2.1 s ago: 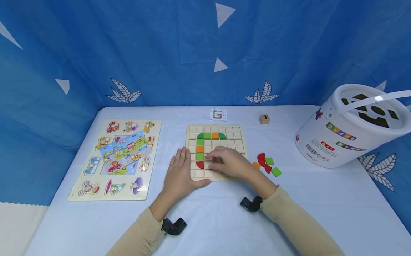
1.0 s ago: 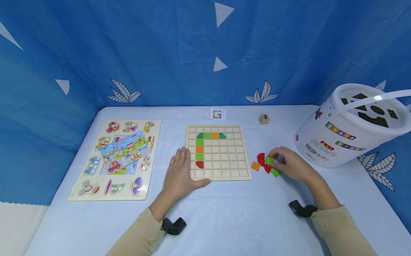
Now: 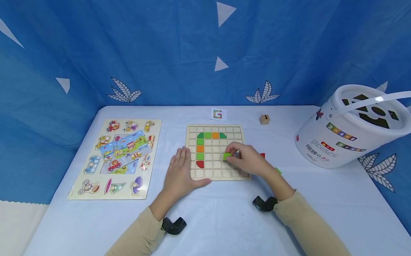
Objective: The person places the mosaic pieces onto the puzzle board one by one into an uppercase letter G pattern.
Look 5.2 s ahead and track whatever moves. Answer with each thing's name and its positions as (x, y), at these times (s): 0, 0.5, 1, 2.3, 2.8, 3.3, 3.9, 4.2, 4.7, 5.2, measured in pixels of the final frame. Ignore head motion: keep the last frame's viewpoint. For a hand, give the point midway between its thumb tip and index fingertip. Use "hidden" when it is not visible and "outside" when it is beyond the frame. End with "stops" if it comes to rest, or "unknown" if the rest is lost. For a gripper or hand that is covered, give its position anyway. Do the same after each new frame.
green square tile: (227, 156) (210, 161) stops
orange square tile: (256, 166) (256, 166) (256, 166) (256, 166) (237, 159) (219, 163) stops
right hand: (226, 158) (208, 164) (207, 167) (256, 169) (235, 161) (217, 165) (215, 167) (226, 166) (265, 167) (268, 172)

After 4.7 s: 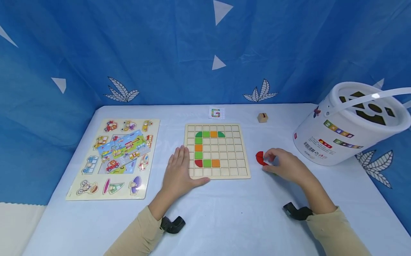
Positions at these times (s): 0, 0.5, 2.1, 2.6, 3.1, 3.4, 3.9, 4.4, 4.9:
red quarter-circle tile: (266, 166) (265, 166) (250, 162) (227, 162) (223, 164) stops
right hand: (263, 165) (266, 170) (250, 165) (225, 164) (222, 168) stops

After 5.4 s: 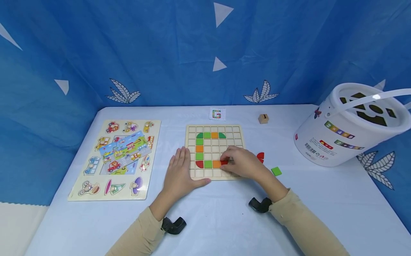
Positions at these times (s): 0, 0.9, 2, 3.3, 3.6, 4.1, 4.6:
green square tile: (276, 171) (276, 171) (271, 165) (223, 156) stops
right hand: (219, 168) (228, 166) (271, 168) (224, 158) (237, 152) (261, 156) (261, 157)

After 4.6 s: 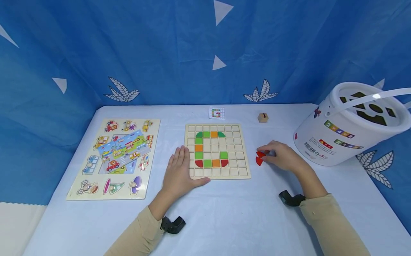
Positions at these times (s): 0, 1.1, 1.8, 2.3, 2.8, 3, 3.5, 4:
red quarter-circle tile: (260, 154) (228, 146) (223, 148) (223, 148) (223, 148) (223, 148) (223, 148) hidden
red quarter-circle tile: (259, 161) (259, 161) (259, 161) (259, 161) (258, 162) (256, 161) (245, 150) (219, 148)
right hand: (261, 156) (226, 147) (223, 151) (253, 156) (259, 164) (258, 164) (246, 153) (221, 149)

